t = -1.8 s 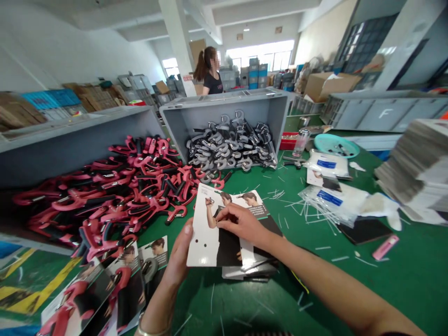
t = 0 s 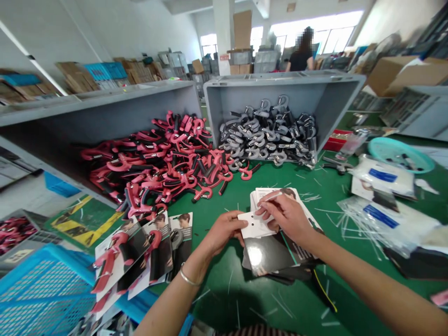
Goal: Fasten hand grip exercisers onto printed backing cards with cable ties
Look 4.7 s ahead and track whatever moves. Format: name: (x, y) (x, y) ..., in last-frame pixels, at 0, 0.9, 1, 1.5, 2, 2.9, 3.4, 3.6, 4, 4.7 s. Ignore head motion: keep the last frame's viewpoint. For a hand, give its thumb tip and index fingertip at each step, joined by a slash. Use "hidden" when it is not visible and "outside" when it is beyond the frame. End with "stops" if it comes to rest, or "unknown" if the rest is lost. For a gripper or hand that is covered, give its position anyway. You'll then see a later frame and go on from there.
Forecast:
printed backing card: (272, 245) (270, 244) (268, 243) (271, 246) (272, 249) (281, 231) stops
pink and black hand gripper: (224, 178) (224, 178) (224, 178) (224, 178) (224, 178) (227, 176) (264, 190) (315, 209) (287, 211) (289, 223)
white cable tie: (272, 199) hidden hidden hidden hidden (289, 248) (289, 248) (289, 248) (289, 248) hidden
left hand: (250, 222)/(253, 220) (243, 237)/(246, 239) (242, 243)/(247, 243) (253, 231)/(256, 226) (250, 229)/(241, 215) (234, 186)/(231, 183) (267, 205)/(261, 200) (306, 244)/(311, 227) (268, 208)/(274, 200) (283, 211)/(287, 212)
right hand: (264, 202)/(262, 206) (259, 211)/(256, 214) (258, 214)/(255, 216) (259, 214)/(254, 215) (255, 225)/(256, 228) (331, 217)/(325, 216) (306, 213)/(294, 206) (307, 217)/(291, 220) (296, 201)/(287, 214) (286, 216)/(284, 221)

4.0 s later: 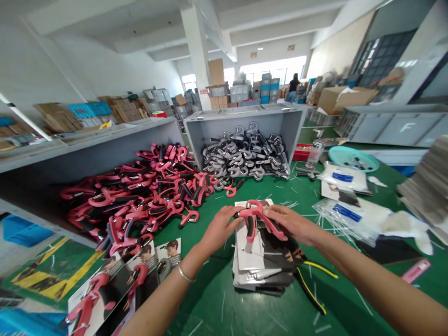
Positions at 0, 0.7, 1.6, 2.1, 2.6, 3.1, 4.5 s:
pink and black hand gripper: (258, 220) (261, 232) (260, 231) (255, 228) (255, 233) stops
white cable tie: (265, 256) hidden hidden hidden (255, 261) (253, 250) (257, 251)
left hand: (245, 220)/(250, 212) (259, 222)/(262, 222) (258, 224)/(261, 225) (272, 253)/(273, 254) (247, 259)/(244, 255) (249, 253)/(253, 252) (256, 253)/(258, 252)
right hand: (263, 211)/(261, 223) (261, 226)/(261, 230) (261, 227)/(259, 235) (260, 224)/(257, 222) (264, 262)/(265, 262) (258, 252)/(256, 256) (259, 254)/(262, 258)

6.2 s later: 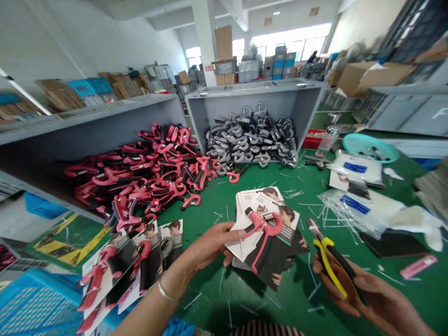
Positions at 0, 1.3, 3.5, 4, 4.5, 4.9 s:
printed backing card: (267, 241) (268, 220) (99, 269) stops
printed backing card: (253, 202) (253, 202) (270, 226) (262, 229) (253, 232) (245, 234)
pink and black hand gripper: (266, 230) (263, 212) (98, 258) stops
yellow-handled cutting pliers: (330, 259) (292, 220) (305, 274) stops
white cable tie: hidden hidden (313, 204) (327, 210) (347, 218) (290, 193)
left hand: (246, 233)/(247, 240) (251, 216)/(253, 219) (256, 224)/(242, 207) unknown
right hand: (353, 273)/(319, 262) (300, 229)/(292, 223) (316, 210)/(313, 208) (320, 177)/(320, 176) (351, 213)/(342, 212) (263, 204)/(263, 205)

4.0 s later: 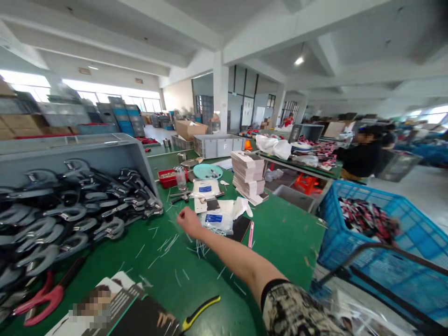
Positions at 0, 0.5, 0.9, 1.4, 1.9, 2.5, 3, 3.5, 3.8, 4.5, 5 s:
white cable tie: (189, 245) (198, 245) (88, 306) outside outside outside outside hidden hidden hidden hidden
white cable tie: hidden hidden hidden hidden hidden hidden hidden hidden hidden (158, 238) outside
right hand: (174, 217)/(176, 214) (198, 240)/(194, 242) outside outside outside outside outside (170, 264)/(169, 268) (184, 254)/(183, 252) (156, 233)/(159, 235) outside

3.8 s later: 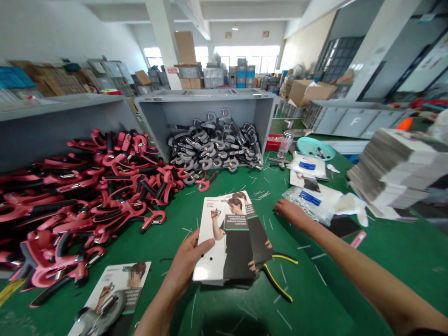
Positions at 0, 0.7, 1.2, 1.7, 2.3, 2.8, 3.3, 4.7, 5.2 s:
printed backing card: (225, 238) (224, 244) (218, 252) (216, 253) (219, 252) (219, 254) (219, 259) (225, 238) (223, 242)
pink and black hand gripper: (153, 219) (153, 219) (153, 219) (153, 219) (153, 219) (153, 219) (153, 219) (152, 217) (166, 210)
white cable tie: hidden (274, 187) (206, 217) (209, 228) (205, 221) hidden hidden (231, 260) (231, 260)
left hand: (218, 238)/(217, 228) (190, 244)/(195, 235) (195, 238)/(202, 231) (190, 232)/(200, 228) (201, 241)/(198, 238) (197, 251)/(199, 248) (204, 248)/(203, 237) (150, 223)/(156, 215) (157, 225)/(165, 220)
right hand: (276, 211)/(275, 210) (273, 182)/(273, 186) (201, 222)/(202, 226) (199, 230)/(198, 232) (199, 230)/(200, 233) (200, 227)/(199, 230) (203, 227)/(197, 233) (233, 229)/(227, 231) (229, 224)/(229, 218)

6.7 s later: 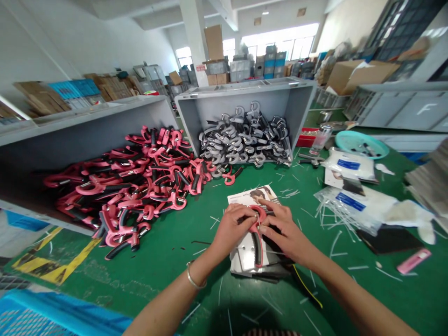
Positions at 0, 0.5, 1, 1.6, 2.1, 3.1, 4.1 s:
pink and black hand gripper: (260, 228) (259, 227) (260, 228) (259, 230) (261, 231) (253, 229) (251, 232)
white cable tie: (264, 251) (264, 251) (264, 251) (264, 251) (260, 254) (251, 259) (253, 252)
left hand: (257, 218)/(262, 220) (257, 219)/(261, 221) (258, 223)/(262, 224) (255, 220)/(261, 220) (260, 221)/(260, 224) (241, 259)/(243, 252) (251, 251)/(254, 250)
right hand: (262, 227)/(260, 232) (260, 229)/(260, 235) (261, 226)/(259, 231) (259, 231)/(258, 236) (262, 221)/(257, 212) (262, 256)/(262, 260) (261, 248)/(264, 254)

